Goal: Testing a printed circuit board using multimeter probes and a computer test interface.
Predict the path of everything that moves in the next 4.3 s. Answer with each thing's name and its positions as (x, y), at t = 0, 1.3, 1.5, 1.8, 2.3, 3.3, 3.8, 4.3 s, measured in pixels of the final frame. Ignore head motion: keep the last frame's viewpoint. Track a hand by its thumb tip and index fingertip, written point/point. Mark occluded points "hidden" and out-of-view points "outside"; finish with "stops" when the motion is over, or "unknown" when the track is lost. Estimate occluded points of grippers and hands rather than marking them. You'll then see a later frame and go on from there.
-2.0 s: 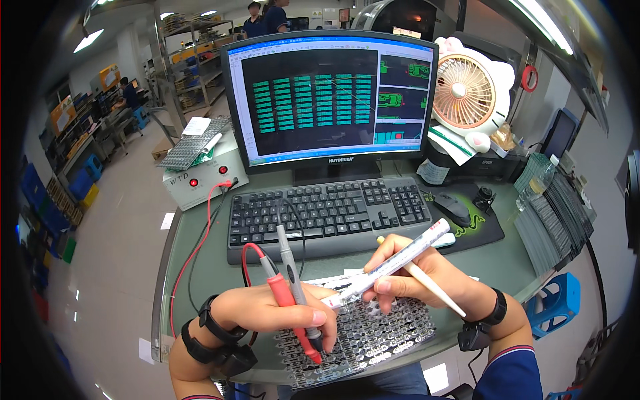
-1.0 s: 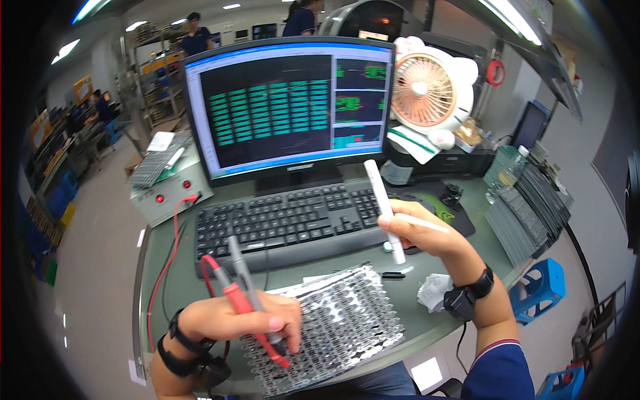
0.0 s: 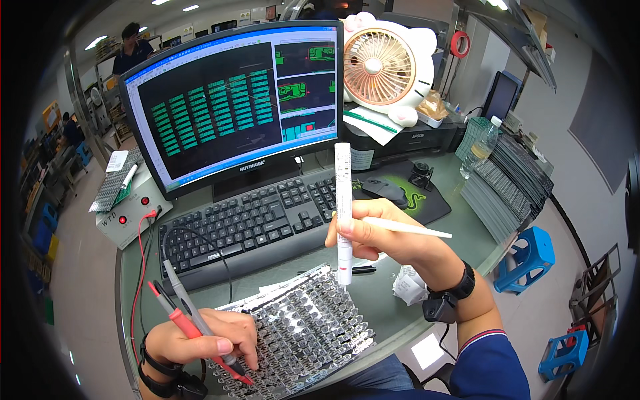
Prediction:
red and grey multimeter probes: (195, 323) (212, 322) (213, 324) (213, 322) (210, 323) (141, 343) (158, 287) (188, 288)
white paint marker: (344, 214) (336, 263) stops
white-handled craft knife: (400, 227) (347, 305) (346, 312) (346, 313) (351, 318) (407, 248) (537, 199) (515, 193)
circuit board panel: (292, 337) (292, 337) (292, 337) (292, 337) (292, 337) (320, 323) (499, 183) (499, 181)
left hand: (227, 347)/(254, 365) (243, 335)/(263, 360) (245, 332)/(264, 360) (246, 334)/(263, 360) (244, 340)/(263, 362) (136, 328)/(203, 347) (152, 256)/(180, 282) (212, 281)/(222, 278)
right hand: (335, 225)/(332, 246) (308, 319)/(309, 305) (306, 326)/(309, 312) (306, 327)/(310, 314) (309, 326)/(317, 316) (366, 246)/(359, 242) (535, 188)/(535, 189) (501, 192)/(512, 186)

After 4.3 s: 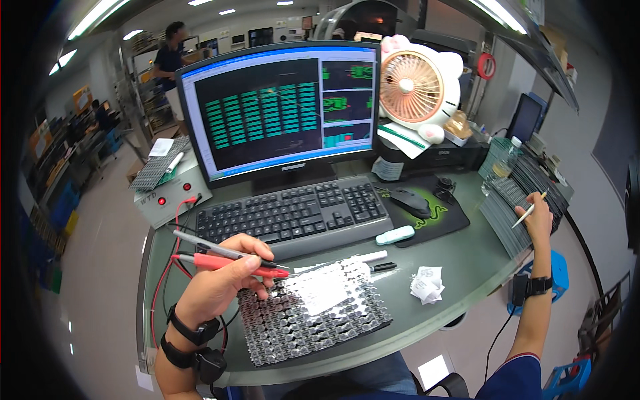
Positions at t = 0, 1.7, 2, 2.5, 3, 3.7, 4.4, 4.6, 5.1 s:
red and grey multimeter probes: (230, 260) (243, 286) (242, 286) (245, 281) (217, 243) (229, 246) (160, 227) (173, 265) (193, 298)
white-handled craft knife: (529, 210) (378, 197) (378, 189) (378, 203) (404, 211) (407, 208) (355, 299) (357, 303) (317, 354)
circuit board panel with white label: (313, 309) (313, 309) (313, 309) (313, 309) (313, 309) (313, 309) (303, 314) (294, 309) (252, 298)
left hand: (255, 255)/(262, 256) (284, 296)/(276, 283) (283, 298)/(275, 283) (290, 299)/(285, 284) (239, 235)/(248, 244) (247, 242)/(257, 253) (177, 212)/(193, 228) (203, 277)/(212, 291) (224, 300)/(222, 293)
right hand: (517, 209)/(527, 203) (365, 190)/(368, 190) (366, 180)/(370, 180) (364, 194)/(369, 196) (388, 201)/(393, 206) (387, 197)/(391, 195) (361, 342)/(315, 288) (355, 350)/(303, 293) (280, 374)/(253, 287)

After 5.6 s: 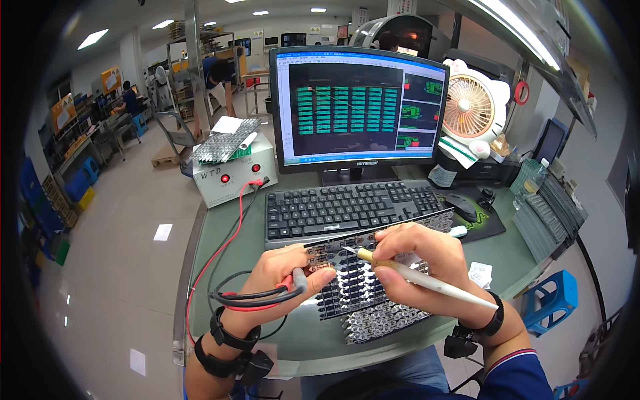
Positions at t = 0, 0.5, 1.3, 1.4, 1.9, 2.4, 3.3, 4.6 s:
white-handled craft knife: (420, 278) (402, 289) (399, 291) (407, 290) (404, 303) (420, 268) (417, 285) (405, 282)
right hand: (375, 271)/(378, 254) (361, 272)/(365, 264) (363, 270)/(366, 262) (367, 269)/(366, 258) (371, 280)/(380, 274) (359, 257)/(382, 245) (379, 270)/(377, 258) (372, 272)/(363, 261)

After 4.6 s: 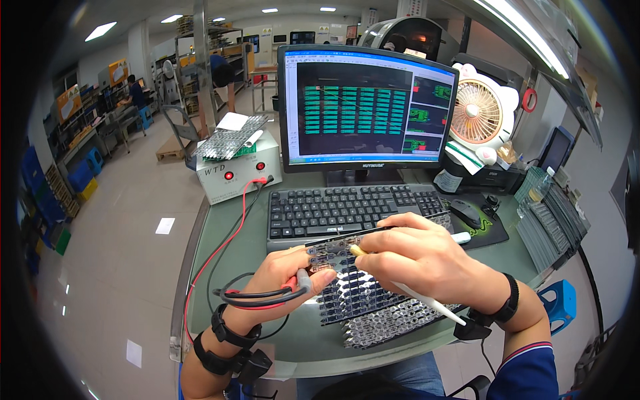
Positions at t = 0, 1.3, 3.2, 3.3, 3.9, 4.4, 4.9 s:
white-handled craft knife: (408, 288) (436, 280) (438, 271) (434, 271) (423, 278) (442, 238) (439, 261)
right hand: (376, 277)/(368, 265) (392, 273)/(395, 264) (394, 264)/(400, 256) (392, 263)/(397, 255) (385, 267)/(384, 259) (403, 241)/(400, 224) (390, 255)/(406, 246)

